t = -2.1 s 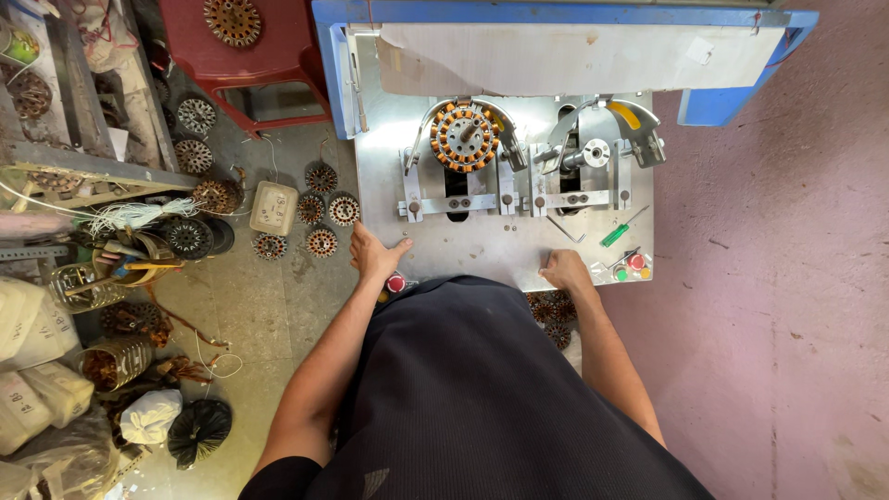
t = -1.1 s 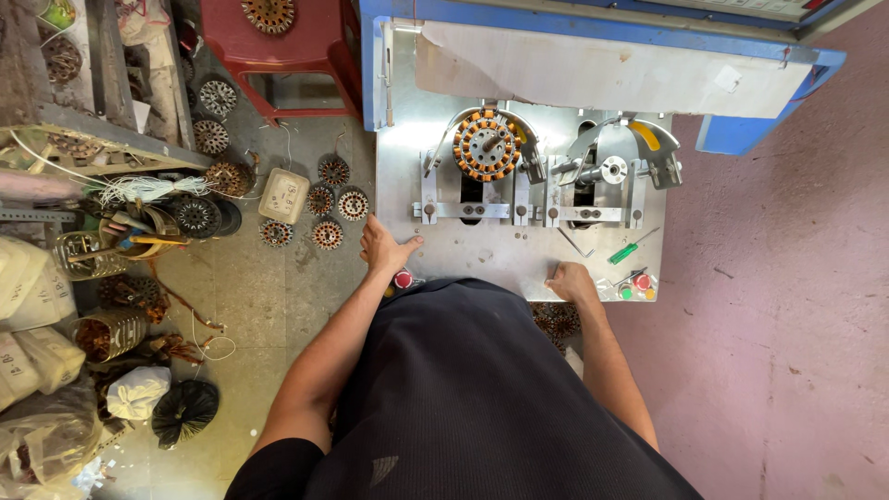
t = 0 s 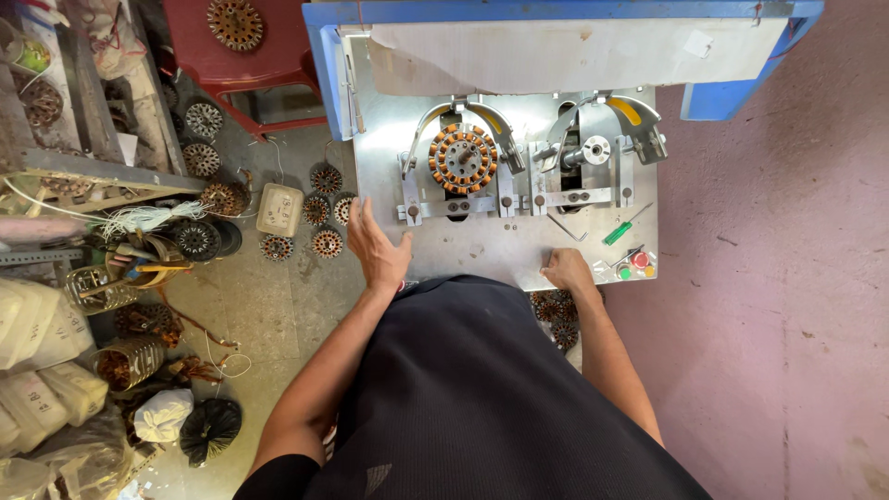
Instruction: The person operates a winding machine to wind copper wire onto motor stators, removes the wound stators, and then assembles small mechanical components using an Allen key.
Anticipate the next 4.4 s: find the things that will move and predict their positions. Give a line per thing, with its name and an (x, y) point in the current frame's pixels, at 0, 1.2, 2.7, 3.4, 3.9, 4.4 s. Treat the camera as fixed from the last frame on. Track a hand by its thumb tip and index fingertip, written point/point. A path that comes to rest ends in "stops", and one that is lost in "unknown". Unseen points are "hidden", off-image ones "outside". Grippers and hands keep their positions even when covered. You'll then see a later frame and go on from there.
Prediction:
left hand: (410, 235)/(366, 202) (474, 182)/(462, 155) stops

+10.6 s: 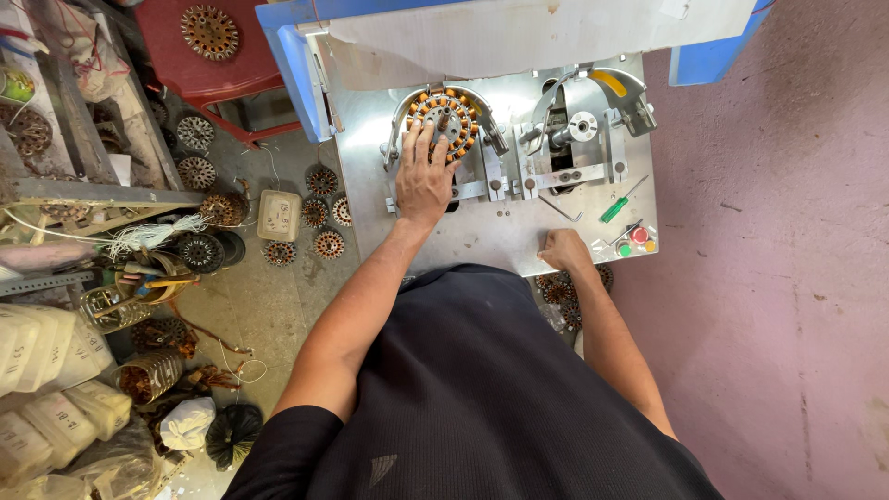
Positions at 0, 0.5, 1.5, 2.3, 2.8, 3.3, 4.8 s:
L-shaped metal Allen key: (558, 208) (558, 208) (558, 208) (571, 197) (517, 199) (487, 173) (485, 165)
left hand: (461, 162)/(446, 136) (460, 166)/(445, 140) (396, 375)/(385, 372) (422, 309)/(416, 309) (512, 192)/(519, 194) (473, 148)/(473, 141) (472, 149)/(469, 140)
right hand: (540, 256)/(551, 252) (540, 254)/(551, 249) (527, 241)/(530, 236) (581, 209)/(591, 205) (523, 216)/(526, 217) (500, 179)/(490, 188) (493, 167)/(493, 183)

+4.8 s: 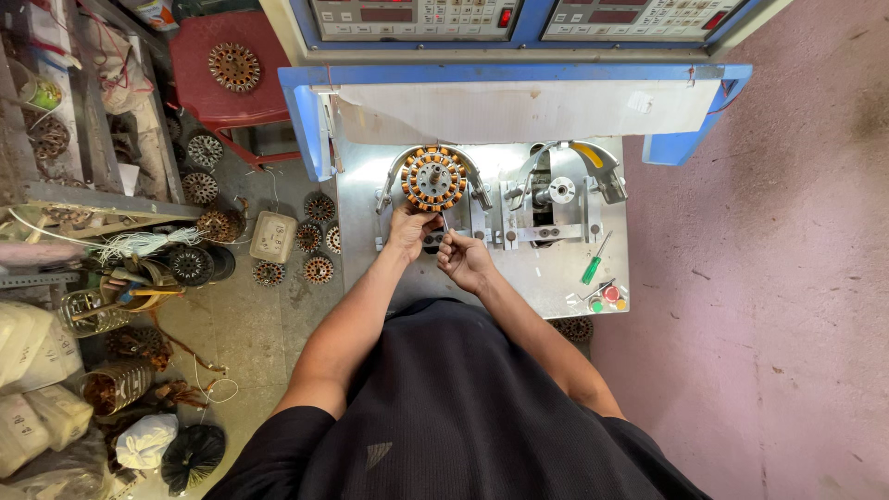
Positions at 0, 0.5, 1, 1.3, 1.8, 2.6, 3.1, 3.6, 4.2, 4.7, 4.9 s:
L-shaped metal Allen key: (444, 225) (444, 226) (452, 227) (512, 260) (532, 262) hidden hidden (552, 264) stops
left hand: (436, 209)/(434, 202) (437, 211)/(435, 203) (440, 216)/(440, 211) (400, 254)/(399, 243) (380, 318)/(366, 280) (381, 328)/(369, 287) (377, 323)/(365, 284) (381, 151)/(382, 153) (401, 116)/(401, 120) (429, 198)/(428, 149) (428, 192)/(423, 150)
right hand: (453, 227)/(451, 241) (448, 238)/(447, 245) (453, 244)/(456, 248) (527, 277)/(525, 276) (527, 253)/(535, 250) (432, 178)/(438, 170) (420, 197)/(427, 185) (459, 252)/(466, 231) (501, 266)/(508, 254) (463, 188)/(449, 175) (449, 176)/(426, 161)

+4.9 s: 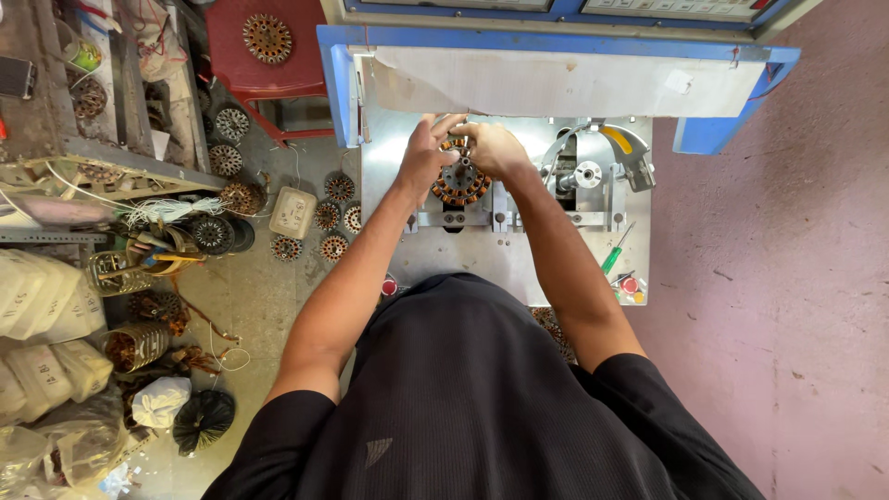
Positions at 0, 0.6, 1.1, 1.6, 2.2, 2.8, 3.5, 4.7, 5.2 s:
L-shaped metal Allen key: (574, 250) (574, 250) (574, 250) (574, 250) (574, 250) (574, 250) (570, 240) (479, 218) (479, 223)
left hand: (454, 160)/(453, 116) (451, 142)/(445, 120) (461, 190)/(462, 166) (501, 289)/(498, 282) (509, 285)/(508, 281) (499, 288)/(499, 287) (461, 264)/(462, 247) (473, 205)/(473, 196) (473, 205)/(472, 193)
right hand: (476, 147)/(454, 130) (491, 158)/(470, 153) (494, 194)/(502, 183) (512, 242)/(496, 236) (546, 287)/(534, 282) (511, 199)/(501, 200) (574, 253)/(581, 245) (489, 228)/(482, 231) (485, 227)/(480, 239)

